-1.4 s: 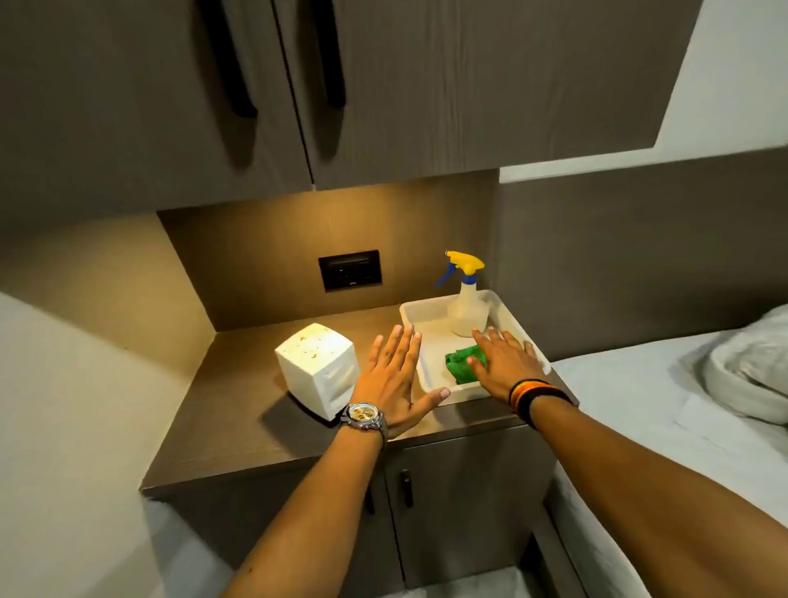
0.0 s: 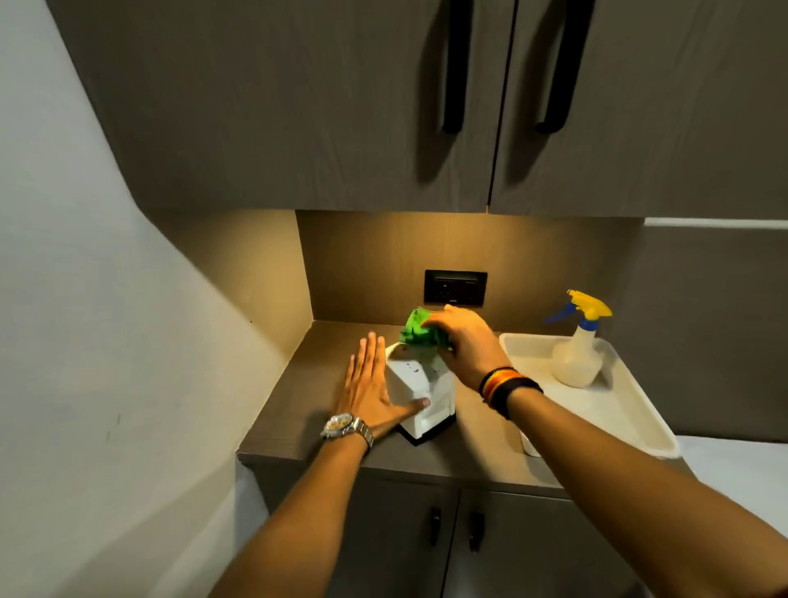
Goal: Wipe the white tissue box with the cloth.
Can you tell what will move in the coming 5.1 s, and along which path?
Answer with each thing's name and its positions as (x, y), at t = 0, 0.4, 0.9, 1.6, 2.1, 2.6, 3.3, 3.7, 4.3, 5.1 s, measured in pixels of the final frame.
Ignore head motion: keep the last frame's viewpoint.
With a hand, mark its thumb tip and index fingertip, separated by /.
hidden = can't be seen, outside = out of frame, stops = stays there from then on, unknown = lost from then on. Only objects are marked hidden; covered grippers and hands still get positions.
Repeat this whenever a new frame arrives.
green cloth: (422, 329) (411, 358) (417, 362) (414, 359) (402, 344) (401, 343) (406, 362) (478, 379) (461, 394) (439, 370)
white tissue box: (421, 391) (410, 388) (407, 379) (406, 382) (407, 384) (406, 382) (403, 383) (412, 386) (429, 386) (422, 383)
left hand: (430, 399)/(378, 334) (444, 401)/(375, 350) (444, 400)/(378, 360) (440, 389)/(375, 363) (442, 398)/(373, 362) (439, 397)/(373, 364) (438, 392)/(375, 364) (426, 408)/(381, 355) (432, 414)/(428, 332) (423, 411)/(427, 344)
right hand: (440, 348)/(427, 327) (404, 376)/(414, 341) (427, 379)/(414, 346) (414, 385)/(405, 339) (407, 356)/(388, 336) (406, 356)/(388, 333) (421, 380)/(389, 360) (486, 374)/(473, 345) (465, 392)/(477, 372) (433, 396)/(450, 352)

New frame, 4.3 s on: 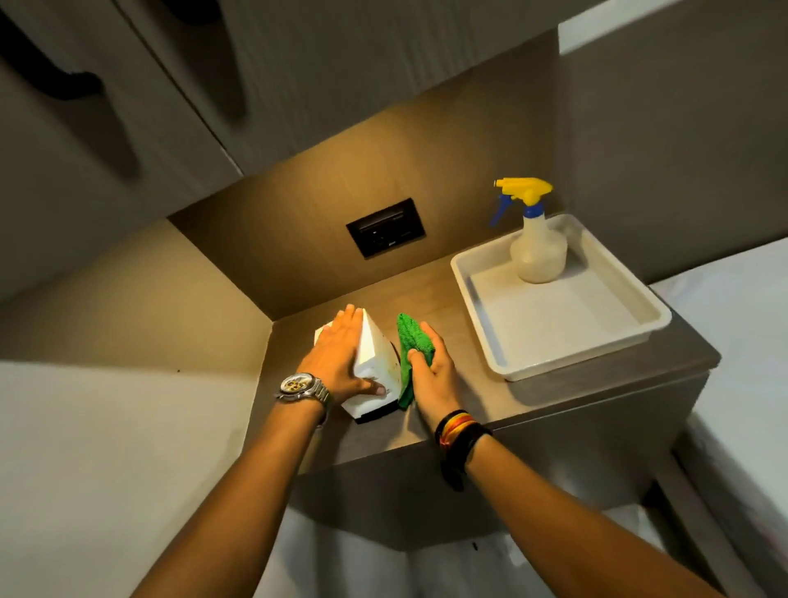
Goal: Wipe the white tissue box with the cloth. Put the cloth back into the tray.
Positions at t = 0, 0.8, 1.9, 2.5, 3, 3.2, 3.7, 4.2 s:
green cloth: (412, 353) (383, 336) (388, 347) (391, 350) (413, 354) (441, 316) (538, 314) (545, 313)
left hand: (389, 387)/(355, 302) (382, 385)/(363, 313) (385, 385)/(361, 311) (390, 385)/(359, 309) (389, 393)/(359, 312) (389, 393)/(358, 308) (507, 336)/(475, 301) (499, 313)/(461, 266)
right hand: (412, 351)/(421, 322) (382, 368)/(382, 316) (385, 380)/(389, 326) (396, 379)/(396, 327) (431, 378)/(410, 328) (463, 339)/(438, 287) (533, 335)/(518, 302) (532, 336)/(519, 304)

